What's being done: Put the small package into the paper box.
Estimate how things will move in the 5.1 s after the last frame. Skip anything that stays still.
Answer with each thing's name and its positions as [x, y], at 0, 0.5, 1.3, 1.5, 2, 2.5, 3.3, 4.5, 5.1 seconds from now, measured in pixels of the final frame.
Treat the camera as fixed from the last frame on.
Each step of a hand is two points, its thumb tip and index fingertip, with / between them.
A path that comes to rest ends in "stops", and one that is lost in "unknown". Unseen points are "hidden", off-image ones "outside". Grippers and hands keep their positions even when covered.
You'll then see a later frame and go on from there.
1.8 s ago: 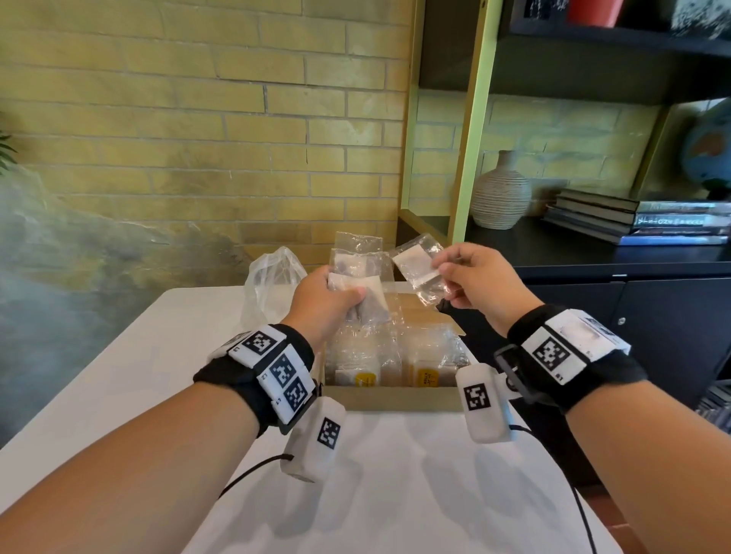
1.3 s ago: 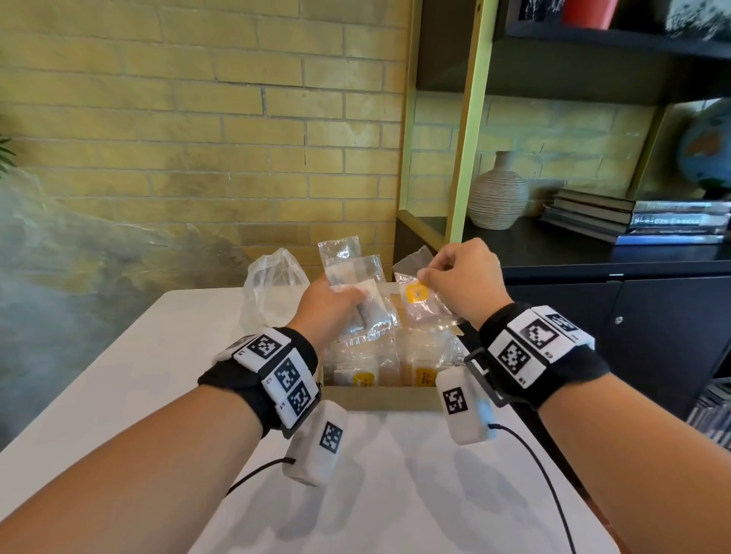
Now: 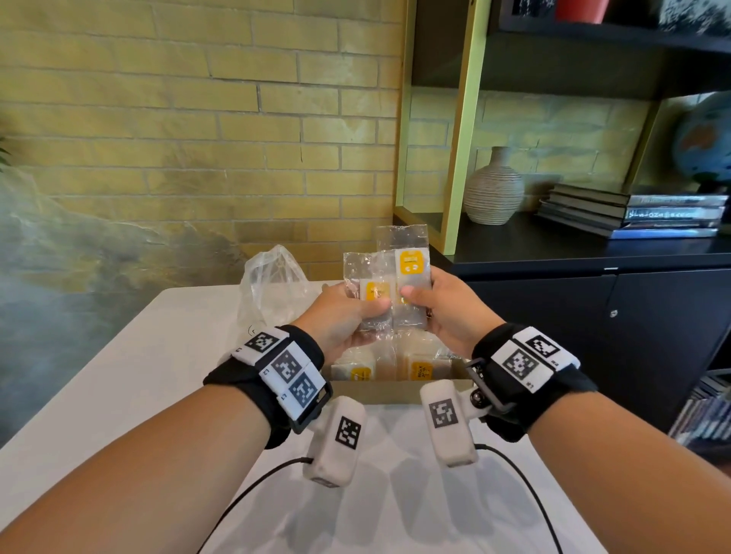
clear tea packets with yellow labels: [370, 292] [362, 291] [348, 285] [340, 285] [345, 286] [365, 342] [367, 365] hidden hidden
clear tea packet with yellow label: [409, 270] [408, 285] [417, 281] [414, 315] [423, 356] [420, 362] [423, 363] hidden hidden
left hand: [390, 302]/[391, 294] [376, 298]/[360, 298] [359, 288]/[357, 287] [346, 288]/[342, 281] [350, 284]/[350, 283] [364, 343]/[348, 338] [354, 364]/[354, 368] [385, 394]/[368, 393] [300, 301]/[315, 297]
right hand: [399, 288]/[389, 274] [410, 294]/[398, 295] [420, 286]/[415, 286] [417, 321]/[417, 308] [432, 339]/[424, 345] [435, 356]/[427, 353] [441, 360]/[430, 347] [436, 372]/[437, 371] [425, 359]/[419, 360]

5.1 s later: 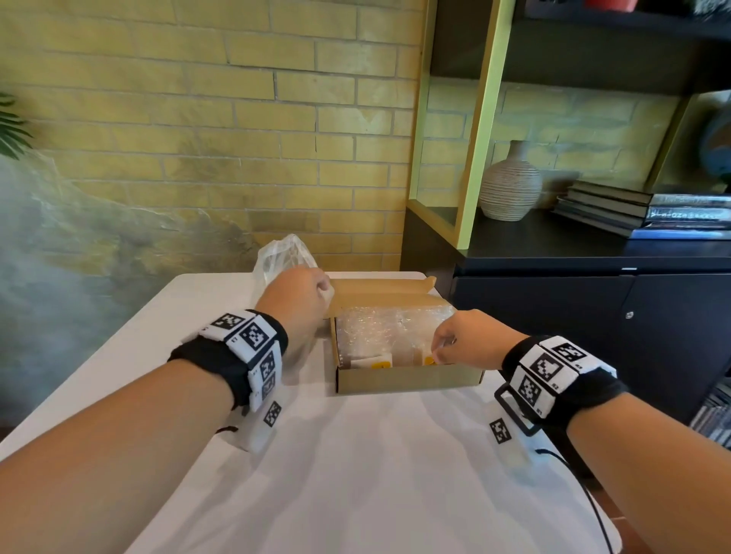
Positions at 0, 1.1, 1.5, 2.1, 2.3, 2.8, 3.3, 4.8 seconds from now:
bunch of clear tea packets: hidden [318, 269] [393, 251] [438, 252] [419, 285] [407, 257] [406, 253] [426, 265]
left hand: [312, 289]/[328, 286] [295, 256]/[290, 276] [380, 226]/[381, 234] [407, 221]/[411, 249] [431, 257]/[414, 240] [410, 284]/[390, 217] [390, 281]/[393, 236] [295, 322]/[288, 324]
right hand: [435, 352]/[430, 353] [396, 303]/[387, 288] [366, 280]/[391, 218] [425, 257]/[420, 261] [415, 279]/[405, 262] [439, 245]/[421, 235] [432, 243]/[426, 243] [429, 274]/[424, 261]

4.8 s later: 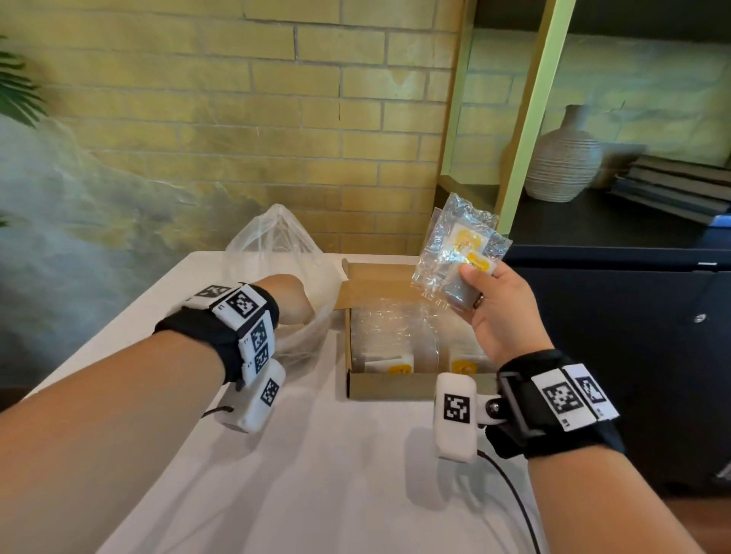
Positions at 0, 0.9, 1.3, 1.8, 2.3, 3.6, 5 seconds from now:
bunch of clear tea packets: [461, 254] [442, 265] [435, 270] [430, 270] [446, 264] [463, 344] [464, 348]
clear tea packet with yellow label: hidden [343, 250] [395, 276] [398, 270] [392, 271] [398, 333] [399, 355]
left hand: [306, 312]/[299, 313] [327, 241]/[329, 244] [405, 259]/[417, 267] [412, 277]/[429, 276] [394, 279]/[406, 271] [388, 303]/[404, 305] [376, 349]/[405, 335]
right hand: [463, 265]/[459, 249] [444, 277]/[442, 256] [433, 283]/[430, 262] [428, 282]/[418, 270] [441, 277]/[433, 264] [479, 344]/[467, 351] [473, 349]/[460, 346]

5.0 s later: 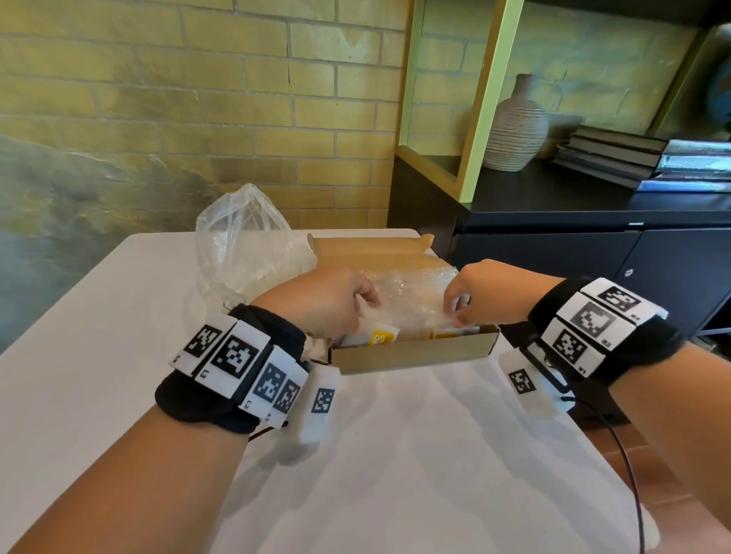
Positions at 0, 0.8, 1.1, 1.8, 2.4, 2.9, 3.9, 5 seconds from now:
left hand: [356, 322]/[384, 306] [361, 308]/[378, 309] [356, 314]/[386, 309] [364, 320]/[362, 322] [358, 302]/[360, 318] [375, 314]/[383, 309] [389, 325]/[380, 293] [379, 344]/[371, 357]
right hand: [449, 315]/[435, 313] [448, 315]/[437, 312] [454, 322]/[437, 313] [461, 314]/[441, 311] [453, 314]/[425, 290] [454, 318]/[431, 314] [420, 349]/[408, 266] [452, 341]/[427, 335]

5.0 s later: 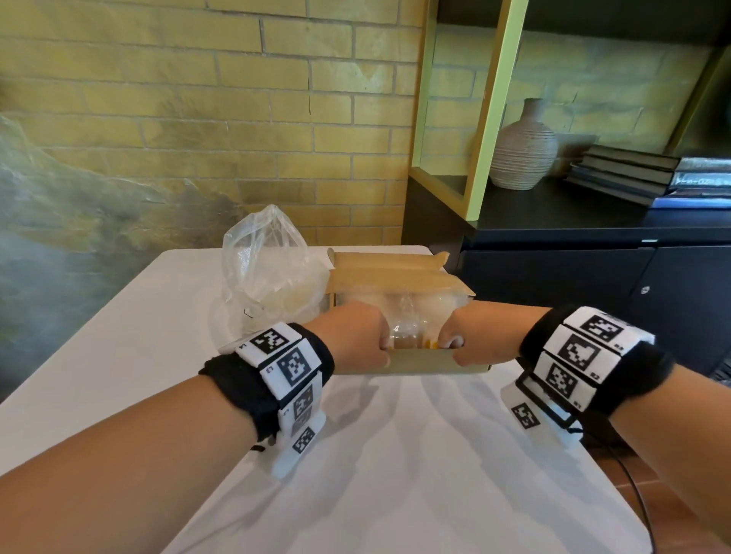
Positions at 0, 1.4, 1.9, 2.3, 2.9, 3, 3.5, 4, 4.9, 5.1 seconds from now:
clear tea packet with yellow label: hidden hidden hidden hidden hidden hidden [367, 205] [435, 210] [448, 290] [447, 316]
clear tea packet with yellow label: hidden hidden hidden hidden hidden hidden hidden [391, 225] [378, 246] [380, 249]
clear tea packet with yellow label: hidden hidden hidden hidden hidden hidden hidden [383, 220] [354, 236] [356, 238]
left hand: [382, 352]/[374, 363] [367, 340]/[384, 345] [364, 339]/[381, 343] [357, 287]/[367, 299] [265, 308]/[253, 314] [251, 294]/[244, 303] [332, 220]/[341, 204] [415, 244]/[394, 229] [365, 258]/[370, 243] [368, 259]/[371, 246]
right hand: [453, 351]/[430, 345] [463, 305]/[450, 299] [466, 294]/[455, 291] [447, 272]/[433, 270] [407, 300]/[395, 302] [411, 301]/[398, 302] [383, 243]/[390, 217] [409, 220]/[406, 210] [450, 302]/[449, 299] [454, 326]/[438, 308]

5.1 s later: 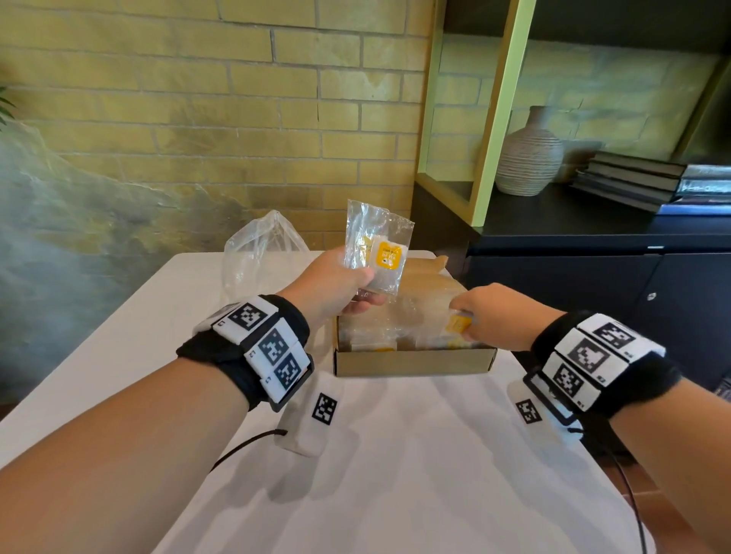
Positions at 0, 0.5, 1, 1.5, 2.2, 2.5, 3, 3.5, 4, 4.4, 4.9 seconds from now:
clear tea packet with yellow label: [452, 321] [451, 317] [438, 272] [380, 324] [443, 312] [445, 335] hidden hidden hidden hidden hidden
clear tea packet with yellow label: [387, 255] [389, 262] [394, 270] [373, 251] [398, 266] [408, 288] [393, 333] [423, 263] [424, 310] [421, 299] [418, 285]
clear tea packet with yellow label: [364, 243] [367, 247] [374, 254] [350, 237] [377, 241] [391, 264] [382, 313] [399, 260] [361, 235] [399, 258] hidden
left hand: [376, 264]/[378, 252] [376, 267]/[383, 258] [373, 278]/[383, 276] [353, 260]/[363, 257] [369, 273]/[372, 279] [381, 289]/[391, 288] [372, 327]/[370, 333] [407, 284]/[405, 284] [345, 262]/[347, 268] [372, 279]/[377, 276] [383, 326]/[396, 323]
right hand: [459, 330]/[444, 312] [457, 319]/[445, 309] [442, 295]/[434, 289] [393, 328]/[385, 321] [457, 313]/[444, 303] [460, 338]/[442, 329] [464, 326]/[453, 332] [407, 288]/[406, 286] [437, 308]/[427, 304] [418, 306]/[412, 293] [436, 281]/[431, 282]

